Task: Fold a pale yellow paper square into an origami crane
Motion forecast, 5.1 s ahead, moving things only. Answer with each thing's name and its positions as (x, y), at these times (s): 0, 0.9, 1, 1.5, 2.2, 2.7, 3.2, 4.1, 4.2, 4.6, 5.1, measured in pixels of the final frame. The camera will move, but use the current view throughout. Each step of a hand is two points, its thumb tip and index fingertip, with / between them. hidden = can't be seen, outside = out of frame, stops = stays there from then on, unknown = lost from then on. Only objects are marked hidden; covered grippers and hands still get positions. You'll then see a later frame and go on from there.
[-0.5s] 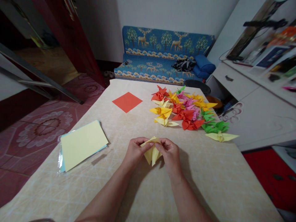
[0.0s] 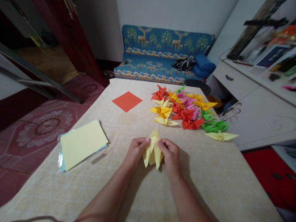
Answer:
partly folded pale yellow origami paper: (154, 149) (144, 143) (142, 141) (155, 136) (161, 151) stops
left hand: (150, 139)/(153, 147) (139, 133)/(139, 135) (135, 132)/(135, 133) (146, 136)/(141, 134) (157, 151)/(157, 150) (157, 155)/(160, 150) (156, 156)/(162, 154) (161, 161)/(165, 160) (161, 162)/(165, 160) (160, 162)/(165, 160) (159, 160)/(165, 160)
right hand: (159, 141)/(158, 147) (163, 140)/(159, 137) (151, 149)/(155, 136) (165, 138)/(172, 131) (166, 141)/(164, 139) (168, 152)/(167, 151) (168, 150)/(166, 150) (165, 149)/(167, 151) (165, 148)/(167, 149) (165, 141)/(167, 143) (165, 136)/(167, 139)

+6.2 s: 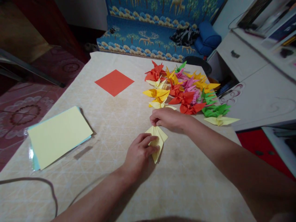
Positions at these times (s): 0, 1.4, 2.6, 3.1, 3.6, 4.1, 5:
partly folded pale yellow origami paper: (157, 141) (156, 141) (155, 143) (156, 139) (155, 143) (152, 141) (152, 145)
left hand: (159, 153)/(161, 150) (157, 150)/(161, 150) (141, 137)/(148, 135) (149, 144)/(154, 137) (153, 143)/(151, 143) (152, 141)/(150, 137) (148, 139)/(146, 133)
right hand: (159, 123)/(156, 126) (154, 126)/(160, 123) (171, 150)/(162, 140) (166, 142)/(161, 140) (160, 142)/(159, 136) (156, 141)/(157, 142) (161, 141)/(164, 130)

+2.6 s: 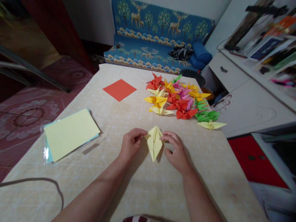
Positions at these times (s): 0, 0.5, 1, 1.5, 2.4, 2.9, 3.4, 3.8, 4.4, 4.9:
partly folded pale yellow origami paper: (154, 142) (155, 138) (154, 141) (151, 139) (151, 144) (149, 141) stops
left hand: (142, 137)/(148, 135) (149, 142)/(154, 136) (152, 140)/(151, 142) (152, 139)/(150, 136) (149, 137)/(147, 133) (145, 137)/(143, 127) (142, 134)/(142, 127) (142, 134)/(144, 129) (138, 128)/(139, 118) (146, 138)/(144, 127)
right hand: (168, 149)/(161, 139) (164, 140)/(160, 139) (159, 139)/(157, 135) (155, 139)/(156, 141) (159, 139)/(162, 131) (160, 141)/(164, 129) (158, 145)/(152, 139) (163, 142)/(160, 133) (153, 142)/(159, 126) (163, 145)/(158, 133)

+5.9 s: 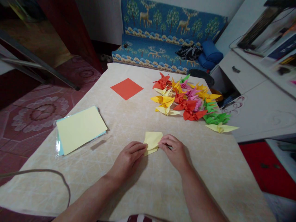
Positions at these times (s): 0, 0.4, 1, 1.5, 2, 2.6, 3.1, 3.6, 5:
left hand: (144, 155)/(151, 151) (143, 154)/(149, 152) (145, 151)/(149, 151) (147, 148)/(149, 149) (146, 148)/(148, 150) (147, 146)/(146, 150) (147, 149)/(152, 144) (144, 149)/(152, 146) (144, 132)/(147, 129)
right hand: (160, 144)/(159, 145) (161, 142)/(159, 145) (160, 141)/(159, 143) (161, 141)/(160, 143) (159, 140)/(159, 142) (160, 140)/(160, 142) (162, 138)/(162, 138) (162, 138)/(161, 138) (158, 138)/(159, 137)

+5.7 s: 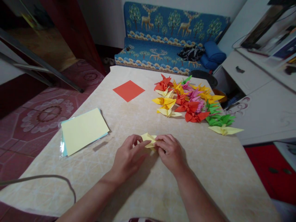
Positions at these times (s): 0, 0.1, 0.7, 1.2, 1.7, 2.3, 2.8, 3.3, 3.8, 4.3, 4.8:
left hand: (145, 153)/(150, 141) (148, 153)/(153, 137) (147, 149)/(152, 145) (143, 147)/(147, 145) (143, 146)/(146, 145) (142, 145)/(145, 146) (142, 146)/(145, 146) (142, 146)/(145, 147) (143, 145)/(148, 142) (145, 144)/(149, 142) (146, 143)/(149, 143)
right hand: (159, 146)/(153, 146) (159, 146)/(153, 146) (153, 145)/(151, 146) (151, 142)/(152, 145) (150, 143)/(150, 145) (151, 143)/(150, 144) (151, 141)/(151, 144) (152, 142)/(151, 144) (153, 141)/(151, 143) (151, 141)/(151, 143) (157, 142)/(159, 145)

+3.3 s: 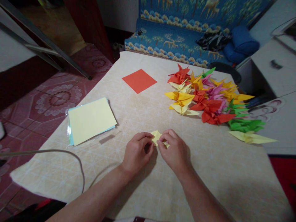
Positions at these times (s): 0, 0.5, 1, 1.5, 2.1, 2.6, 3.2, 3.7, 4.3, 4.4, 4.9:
partly folded pale yellow origami paper: (157, 138) (157, 137) (158, 137) (163, 141) (164, 141) (161, 147) (166, 131) (171, 146) (165, 151) (167, 150) (172, 146)
left hand: (151, 145)/(155, 146) (153, 143)/(158, 141) (155, 143)/(159, 141) (156, 142)/(158, 141) (155, 143)/(158, 142) (150, 140)/(153, 128) (171, 136)/(169, 135) (176, 148)/(171, 148) (167, 134)/(164, 141) (166, 134)/(164, 141) (178, 152)/(173, 146)
right hand: (162, 141)/(161, 143) (163, 140)/(161, 143) (162, 140)/(162, 143) (168, 142)/(170, 145) (173, 143)/(173, 138) (167, 150)/(172, 156) (169, 138)/(170, 142) (174, 138)/(173, 140) (168, 143)/(167, 144) (169, 141)/(167, 142) (178, 138)/(174, 142)

